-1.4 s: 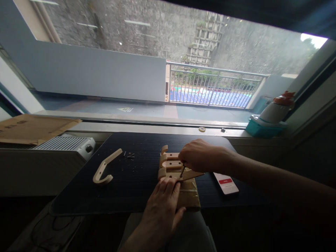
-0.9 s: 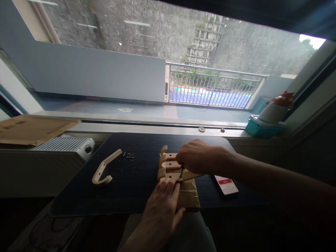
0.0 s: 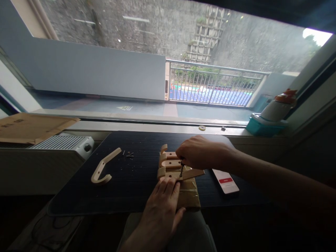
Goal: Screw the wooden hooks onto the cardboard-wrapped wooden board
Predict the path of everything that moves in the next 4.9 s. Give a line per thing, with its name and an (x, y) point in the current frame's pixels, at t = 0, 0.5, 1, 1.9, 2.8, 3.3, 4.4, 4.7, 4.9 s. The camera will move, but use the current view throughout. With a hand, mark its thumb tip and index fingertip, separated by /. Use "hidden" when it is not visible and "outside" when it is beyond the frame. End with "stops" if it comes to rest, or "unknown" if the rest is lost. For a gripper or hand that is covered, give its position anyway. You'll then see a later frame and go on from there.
right hand: (185, 161)/(187, 163) (186, 163)/(180, 161) (186, 160)/(186, 161) (192, 162)/(185, 163) (189, 161)/(189, 164) (183, 158)/(185, 159) (180, 158)/(183, 160) (180, 154)/(182, 155) (182, 159)/(176, 157)

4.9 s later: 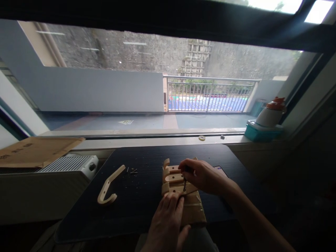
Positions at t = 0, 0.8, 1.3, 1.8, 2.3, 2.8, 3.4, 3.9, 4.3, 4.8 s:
right hand: (185, 173)/(180, 171) (186, 173)/(180, 172) (187, 171)/(185, 169) (186, 168)/(183, 169) (190, 172)/(186, 169) (185, 169)/(188, 170) (187, 169)/(188, 172) (186, 173)/(187, 176) (187, 174)/(187, 173) (186, 170)/(188, 173)

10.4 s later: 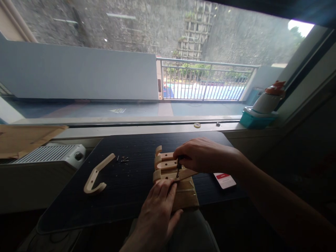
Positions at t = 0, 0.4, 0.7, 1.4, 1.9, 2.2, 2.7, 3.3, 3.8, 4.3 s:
small black-handled screwdriver: (179, 166) (180, 165) (180, 166) (180, 165) (179, 164) (179, 164) (179, 164) (177, 152) (176, 159) (177, 156)
right hand: (182, 160)/(176, 163) (180, 158)/(181, 161) (183, 160)/(179, 163) (179, 158)/(180, 160) (178, 158)/(180, 161) (177, 159)/(178, 159) (176, 157)/(181, 161) (179, 157)/(183, 160) (171, 160)/(179, 163) (172, 157)/(179, 162)

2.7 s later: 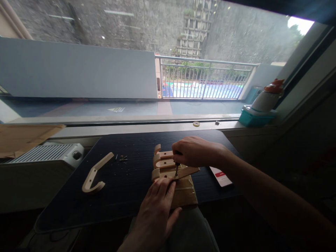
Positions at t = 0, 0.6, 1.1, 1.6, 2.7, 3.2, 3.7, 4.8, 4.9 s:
small black-handled screwdriver: (177, 163) (176, 151) (174, 158) (175, 155) (181, 158) (190, 185) (189, 184) (180, 166) (180, 166)
right hand: (174, 156)/(180, 160) (178, 155)/(182, 158) (170, 159)/(178, 162) (171, 156)/(178, 161) (181, 164)/(186, 164) (192, 190)/(193, 194) (190, 187)/(194, 195) (181, 166)/(182, 169) (180, 166)/(182, 169)

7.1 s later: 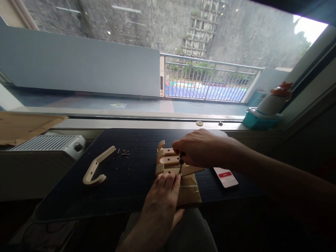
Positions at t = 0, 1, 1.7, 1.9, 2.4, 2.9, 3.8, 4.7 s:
right hand: (186, 157)/(180, 157) (186, 159)/(187, 161) (187, 159)/(187, 161) (187, 157)/(189, 159) (188, 157)/(188, 161) (190, 158)/(186, 158) (190, 158)/(188, 162) (189, 156)/(190, 160)

